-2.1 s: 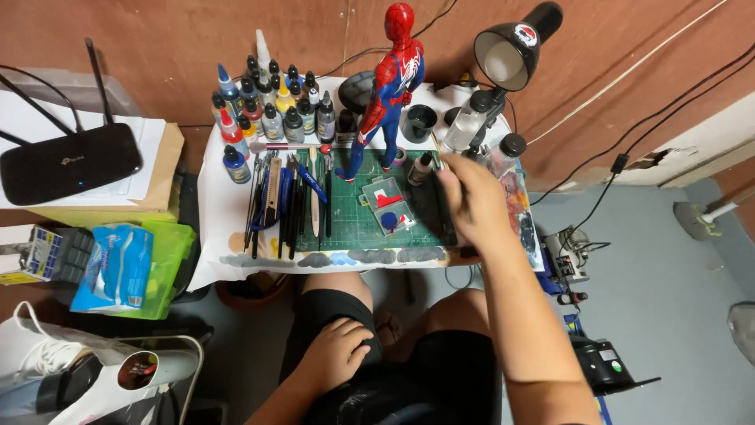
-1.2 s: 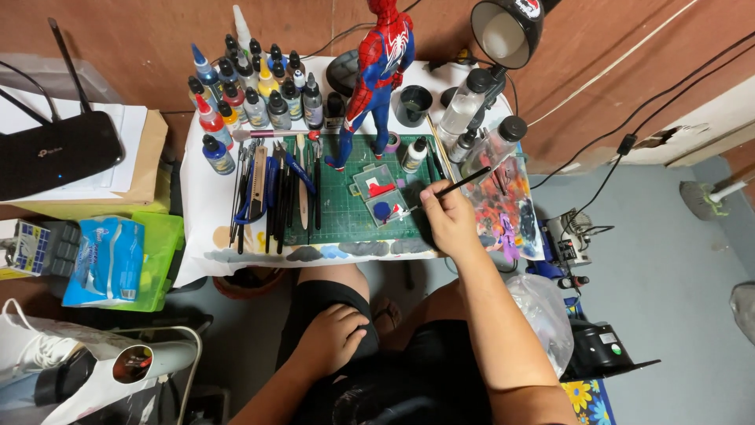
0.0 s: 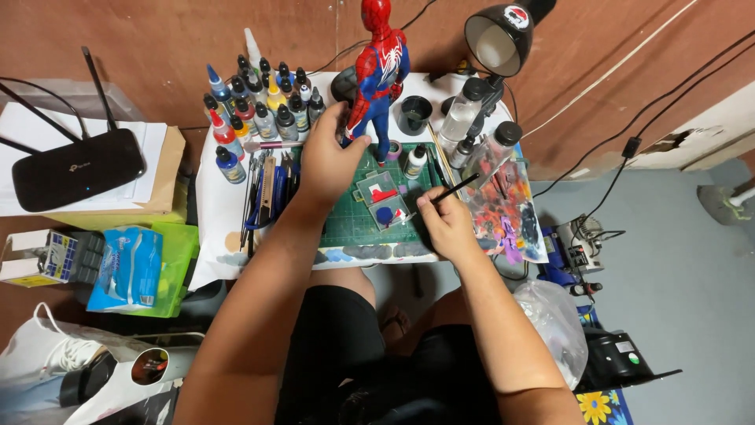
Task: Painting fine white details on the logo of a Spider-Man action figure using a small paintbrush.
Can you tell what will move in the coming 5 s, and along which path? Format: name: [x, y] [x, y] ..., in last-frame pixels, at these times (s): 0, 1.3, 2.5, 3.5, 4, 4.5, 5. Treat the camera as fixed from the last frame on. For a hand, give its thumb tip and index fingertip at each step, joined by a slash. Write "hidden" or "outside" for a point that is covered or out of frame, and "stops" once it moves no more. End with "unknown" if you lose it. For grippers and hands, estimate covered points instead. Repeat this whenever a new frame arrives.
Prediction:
Spider-Man action figure: [376, 94] [376, 239] [421, 305] [421, 310] stops
thin black paintbrush: [446, 195] [540, 289] [515, 374] [508, 370] [502, 366] stops
left hand: [368, 140]/[345, 106] [379, 283]/[384, 266] [412, 341]/[425, 331] [419, 351]/[422, 340] [416, 350]/[423, 333] [416, 351]/[425, 332] [414, 352]/[422, 337]
right hand: [423, 197]/[423, 202] [524, 285]/[510, 273] [476, 342]/[484, 330] [475, 338]/[480, 327] [469, 333]/[473, 322] stops

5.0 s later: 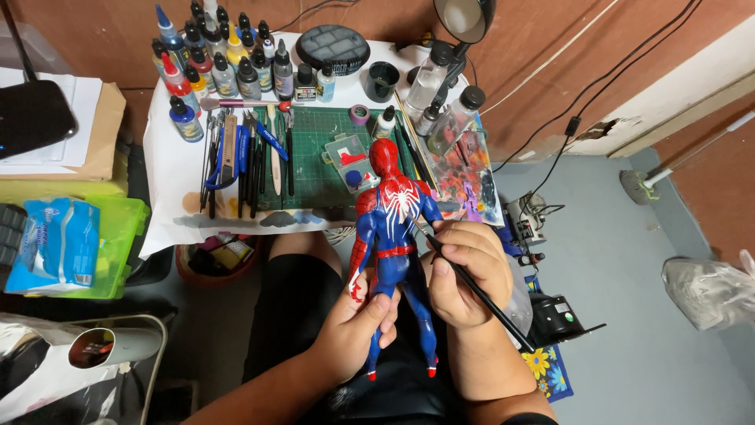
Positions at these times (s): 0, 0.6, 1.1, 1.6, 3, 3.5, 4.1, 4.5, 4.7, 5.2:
Spider-Man action figure: [393, 253] [392, 254] [392, 254] [392, 255] [392, 257] [393, 257] [394, 258] [394, 258] [394, 258] [332, 239]
thin black paintbrush: [475, 287] [475, 286] [475, 286] [475, 288] [478, 290] [479, 290] [480, 291] [480, 291] [480, 291] [502, 208]
left hand: [389, 297]/[395, 284] [388, 297]/[396, 281] [388, 297]/[395, 281] [387, 298]/[394, 282] [387, 299]/[394, 285] [388, 300]/[394, 288] [387, 300]/[396, 285] [388, 300]/[395, 285] [388, 300]/[394, 289] [329, 282]/[335, 279]
right hand: [440, 261]/[445, 251] [441, 257]/[447, 250] [441, 258]/[447, 250] [442, 259]/[447, 252] [443, 264]/[448, 255] [442, 262]/[448, 254] [445, 266]/[450, 256] [445, 266]/[450, 257] [446, 267]/[452, 257] [478, 195]/[477, 189]

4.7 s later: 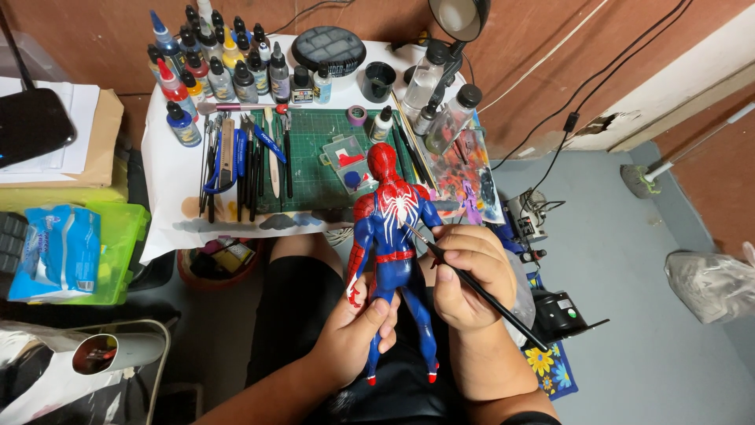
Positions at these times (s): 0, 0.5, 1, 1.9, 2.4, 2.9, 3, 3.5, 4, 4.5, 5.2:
Spider-Man action figure: [393, 257] [330, 240] [304, 245] [347, 274] [357, 281] stops
thin black paintbrush: [479, 289] [500, 205] [403, 152] [463, 234] [468, 246] stops
left hand: [387, 300]/[394, 288] [328, 283]/[334, 280] [291, 284]/[302, 285] [312, 309]/[323, 319] [326, 317]/[324, 329] [327, 320]/[327, 333] [328, 321]/[327, 334] [329, 322]/[321, 333] [328, 324]/[329, 333] [327, 323]/[323, 338] [327, 325]/[321, 338]
right hand: [444, 266]/[450, 256] [476, 192]/[475, 186] [386, 158]/[387, 162] [434, 241]/[433, 231] [433, 249]/[435, 244] [430, 243]/[430, 240] [429, 243]/[430, 239] [427, 244]/[429, 240] stops

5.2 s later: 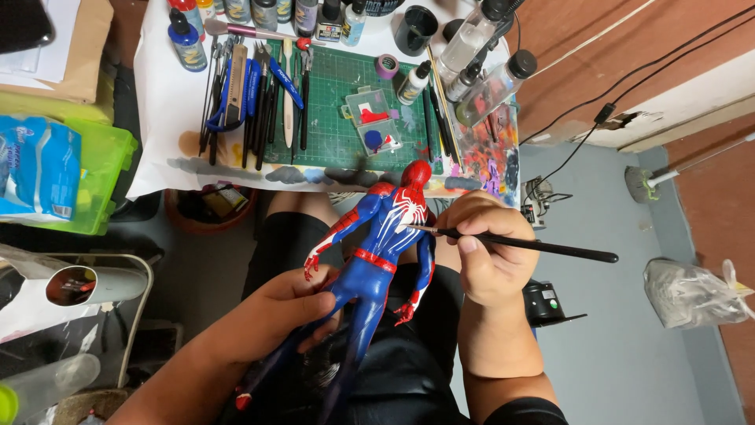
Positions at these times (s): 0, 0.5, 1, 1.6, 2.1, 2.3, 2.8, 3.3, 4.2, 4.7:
Spider-Man action figure: [372, 262] [372, 262] [373, 261] [373, 262] [373, 263] [373, 263] [372, 263] [373, 263] [373, 263] [358, 249]
thin black paintbrush: [512, 242] [513, 240] [515, 239] [518, 240] [515, 240] [515, 240] [522, 233] [526, 235] [529, 232] [549, 207]
left hand: [337, 300]/[327, 313] [336, 299]/[329, 307] [336, 299]/[328, 310] [337, 300]/[327, 315] [336, 299]/[329, 316] [337, 300]/[327, 315] [336, 300]/[334, 314] [336, 302]/[324, 313] [336, 302]/[323, 311] [325, 288]/[314, 297]
right hand: [465, 236]/[466, 230] [465, 235]/[466, 230] [468, 233]/[467, 228] [472, 234]/[471, 229] [466, 234]/[466, 229] [466, 233]/[467, 229] [475, 227]/[472, 221] [477, 228]/[474, 224] [481, 228]/[480, 223] [523, 203]/[523, 195]

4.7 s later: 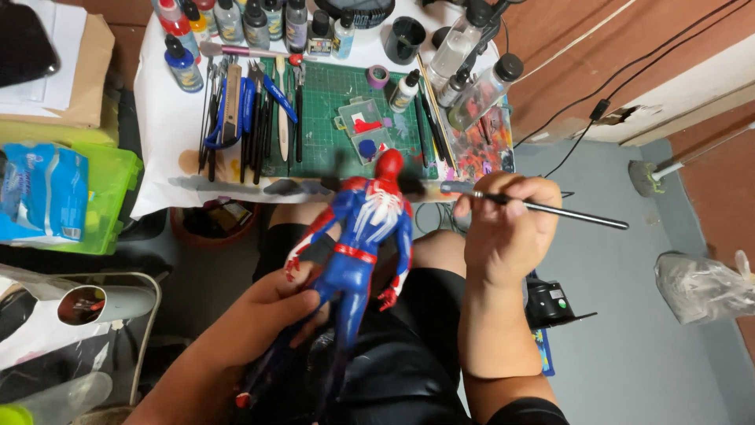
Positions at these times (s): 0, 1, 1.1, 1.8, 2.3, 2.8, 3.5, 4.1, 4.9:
Spider-Man action figure: [354, 256] [319, 224] [322, 224] [368, 245] stops
thin black paintbrush: [537, 207] [439, 136] [456, 144] [475, 256] [468, 272] [467, 274] [470, 273] [484, 256] [488, 258]
left hand: [323, 297]/[313, 306] [297, 266]/[299, 268] [302, 265]/[292, 284] [344, 286]/[332, 304] [346, 285]/[335, 305] [347, 286]/[336, 304] [345, 288]/[333, 308] stops
right hand: [511, 204]/[511, 196] [423, 141]/[420, 139] [441, 146]/[438, 140] [442, 241]/[446, 235] [427, 245]/[433, 238] [427, 245]/[432, 239] [428, 245]/[434, 236] [448, 235]/[453, 231] [450, 237]/[454, 231]

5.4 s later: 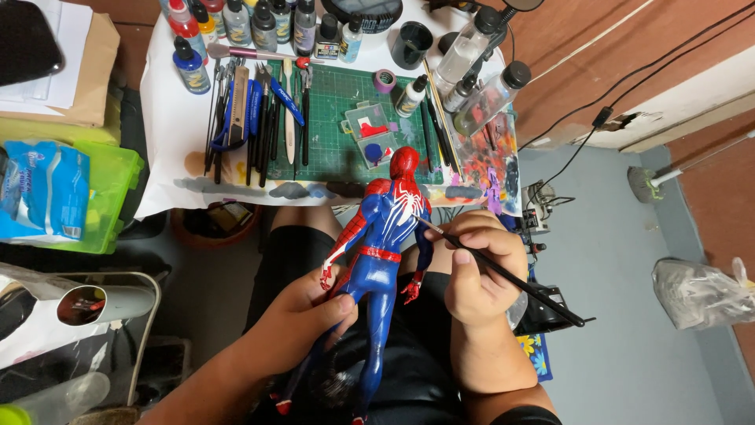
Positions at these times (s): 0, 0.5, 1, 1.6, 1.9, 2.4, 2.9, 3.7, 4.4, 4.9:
Spider-Man action figure: [379, 257] [379, 257] [378, 258] [378, 258] [376, 257] [315, 222] [302, 215] [386, 217] [396, 238] [400, 242]
thin black paintbrush: [498, 270] [498, 271] [497, 275] [496, 275] [520, 267] [444, 148] [424, 143] [518, 286] [453, 299] [453, 292]
left hand: [355, 300]/[341, 314] [353, 301]/[341, 315] [353, 301]/[337, 320] [355, 301]/[341, 317] [353, 300]/[330, 326] [302, 267]/[302, 274] [298, 259]/[309, 263] [409, 261]/[409, 244] [420, 248]/[425, 255] [421, 255]/[427, 260]
right hand: [462, 248]/[466, 242] [458, 251]/[463, 244] [456, 253]/[460, 247] [456, 253]/[461, 246] [484, 251]/[490, 243] [429, 147]/[429, 150] [411, 145]/[413, 147] [481, 270]/[492, 262] [421, 282]/[430, 279] [419, 277]/[427, 270]

